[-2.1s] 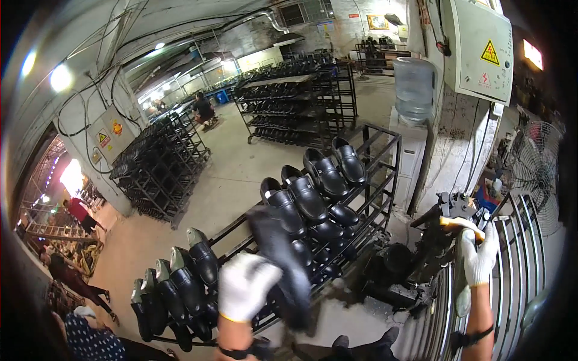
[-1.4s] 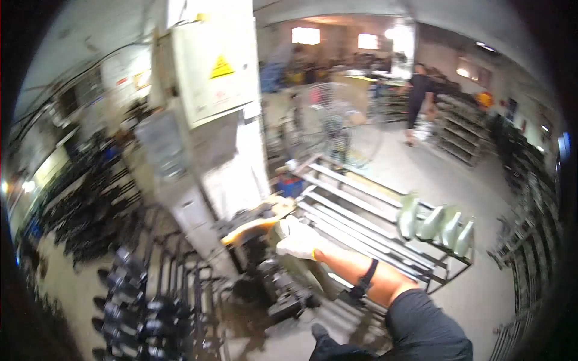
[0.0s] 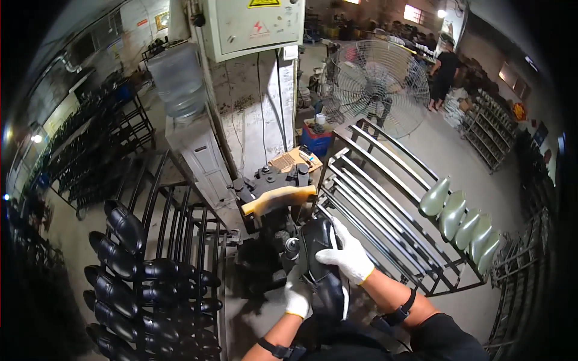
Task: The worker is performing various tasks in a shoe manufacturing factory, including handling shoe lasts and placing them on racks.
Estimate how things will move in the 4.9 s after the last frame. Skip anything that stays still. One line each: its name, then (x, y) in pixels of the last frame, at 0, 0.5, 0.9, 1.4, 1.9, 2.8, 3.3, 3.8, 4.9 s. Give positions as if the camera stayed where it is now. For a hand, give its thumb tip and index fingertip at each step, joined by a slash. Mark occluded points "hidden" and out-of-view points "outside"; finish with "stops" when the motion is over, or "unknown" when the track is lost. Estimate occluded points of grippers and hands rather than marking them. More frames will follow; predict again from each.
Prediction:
black leather loafer: (323, 268) (321, 271) (305, 275) (294, 255) (316, 285) (289, 351) hidden hidden (135, 332)
green plastic shoe last: (305, 257) hidden hidden hidden hidden (309, 280) (285, 263) (331, 261) hidden
left hand: (300, 272)/(299, 262) (282, 281)/(281, 273) (285, 258)/(283, 251) (278, 263)/(278, 259) (284, 260)/(277, 247) outside (129, 356)/(123, 348) (300, 333)/(305, 317) (324, 287)/(311, 280)
right hand: (320, 255)/(329, 220) (295, 257)/(306, 213) (291, 254)/(294, 253) (293, 254)/(295, 254) (301, 262)/(300, 243) (292, 334)/(288, 311) (275, 270)/(281, 248) (337, 237)/(343, 194) (361, 276)/(357, 269)

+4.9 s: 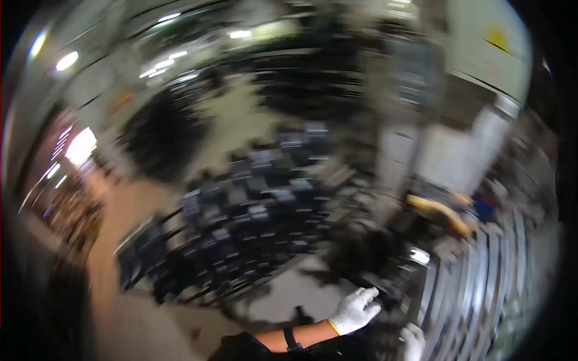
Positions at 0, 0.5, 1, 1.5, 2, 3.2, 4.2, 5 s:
black leather loafer: hidden (153, 261) (189, 281) (391, 295) (383, 272) (363, 275) (324, 322) (154, 261)
green plastic shoe last: hidden (129, 243) (155, 252) hidden hidden hidden (352, 284) (352, 284)
left hand: (368, 302)/(365, 289) (144, 250)/(129, 252) (164, 276)/(184, 259) (343, 308)/(344, 296) (362, 242)/(374, 237) (365, 257)/(372, 250) (313, 320)/(321, 308) (145, 264)/(144, 259)
right hand: (398, 320)/(400, 313) (272, 302)/(273, 295) (207, 286)/(230, 247) (397, 264)/(422, 248) (374, 246)/(405, 222) (378, 259)/(385, 256) (317, 327)/(336, 317) (336, 265)/(355, 240)

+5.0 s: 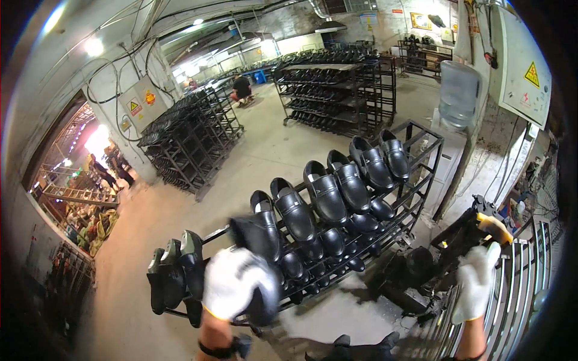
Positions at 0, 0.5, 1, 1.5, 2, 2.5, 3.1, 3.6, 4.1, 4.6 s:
black leather loafer: (257, 266) (233, 244) stops
black leather loafer: (193, 270) (189, 260) (306, 299) (500, 287) (490, 287) (485, 283) (476, 280) (477, 282) (434, 329) (298, 297)
green plastic shoe last: (465, 289) (483, 282) (466, 304) hidden hidden hidden hidden hidden hidden hidden
green plastic shoe last: (190, 242) (185, 245) (305, 281) (499, 272) hidden hidden hidden hidden (474, 295) (474, 295)
left hand: (266, 272)/(262, 265) (198, 264)/(174, 249) (302, 277)/(311, 261) (474, 300)/(479, 275) (458, 294)/(459, 284) (464, 261)/(466, 259) (461, 278)/(463, 269) (469, 272)/(468, 265) (405, 340)/(421, 323) (311, 303)/(306, 282)
right hand: (465, 270)/(477, 249) (482, 265)/(500, 235) (470, 303)/(470, 292) (536, 280)/(535, 279) (486, 272)/(503, 262) (479, 257)/(491, 249) (477, 270)/(470, 275) (479, 271)/(481, 273) (423, 334)/(443, 319) (354, 285)/(351, 273)

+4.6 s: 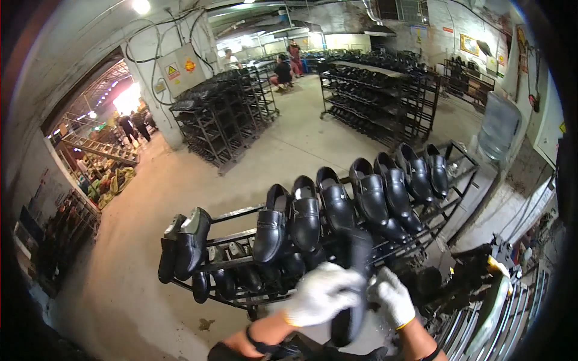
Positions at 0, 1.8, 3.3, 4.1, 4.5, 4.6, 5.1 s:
black leather loafer: (191, 246) (453, 283) (493, 310) (484, 304) (486, 313) (484, 315) (481, 315)
green plastic shoe last: (488, 316) (511, 315) hidden hidden hidden hidden hidden
green plastic shoe last: (194, 221) (466, 270) hidden hidden hidden hidden hidden
left hand: (350, 298)/(351, 275) (451, 303)/(452, 282) (481, 289)/(482, 283) (479, 293)/(480, 290) (480, 300)/(483, 290) (480, 304)/(483, 290) (476, 306)/(479, 295)
right hand: (386, 287)/(383, 274) (490, 327)/(490, 317) (494, 281)/(505, 277) (489, 295)/(485, 297) (492, 300)/(495, 294) (489, 304)/(492, 299) (484, 310)/(487, 308)

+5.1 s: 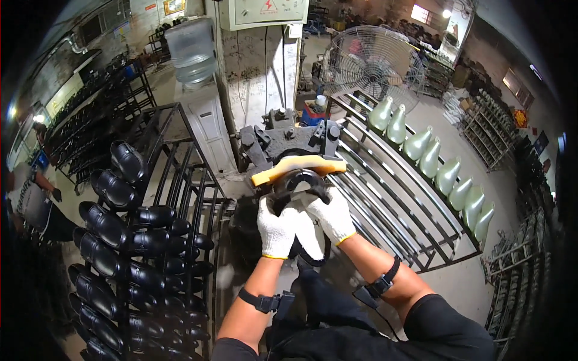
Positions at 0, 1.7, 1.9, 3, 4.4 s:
black leather loafer: (305, 219) outside hidden hidden hidden
black leather loafer: hidden hidden hidden (286, 207) (297, 212)
green plastic shoe last: hidden hidden (282, 216) (359, 104) (357, 102)
left hand: (296, 211)/(288, 200) outside (140, 298)/(125, 287) (295, 240)/(275, 216) (283, 203)/(278, 196)
right hand: (309, 205)/(312, 197) (290, 263)/(289, 259) (273, 190)/(280, 171) (347, 115)/(344, 116) (290, 194)/(294, 198)

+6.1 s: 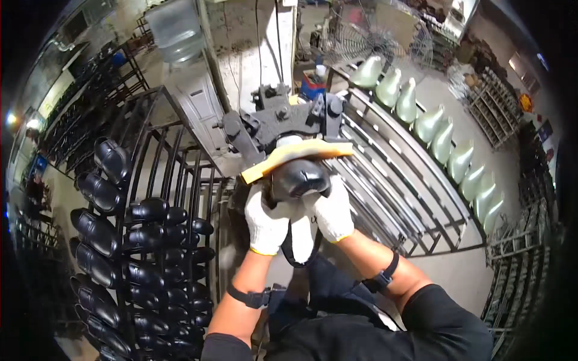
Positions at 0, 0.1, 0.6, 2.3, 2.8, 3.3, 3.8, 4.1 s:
black leather loafer: (300, 206) (305, 209) (282, 302) hidden hidden hidden hidden hidden
green plastic shoe last: hidden hidden (288, 220) (312, 169) (343, 137) (353, 70) (360, 61) (360, 61)
left hand: (288, 202)/(279, 191) (289, 200)/(280, 189) (271, 290)/(269, 283) (203, 350)/(194, 347) (342, 177)/(344, 167) (344, 75)/(338, 73) (360, 150)/(359, 138) (229, 298)/(221, 293)
right hand: (308, 196)/(313, 182) (309, 194)/(313, 181) (289, 298)/(292, 271) (278, 181)/(275, 147) (346, 106)/(333, 96) (372, 189)/(370, 192) (319, 219)/(313, 216) (188, 214)/(192, 190)

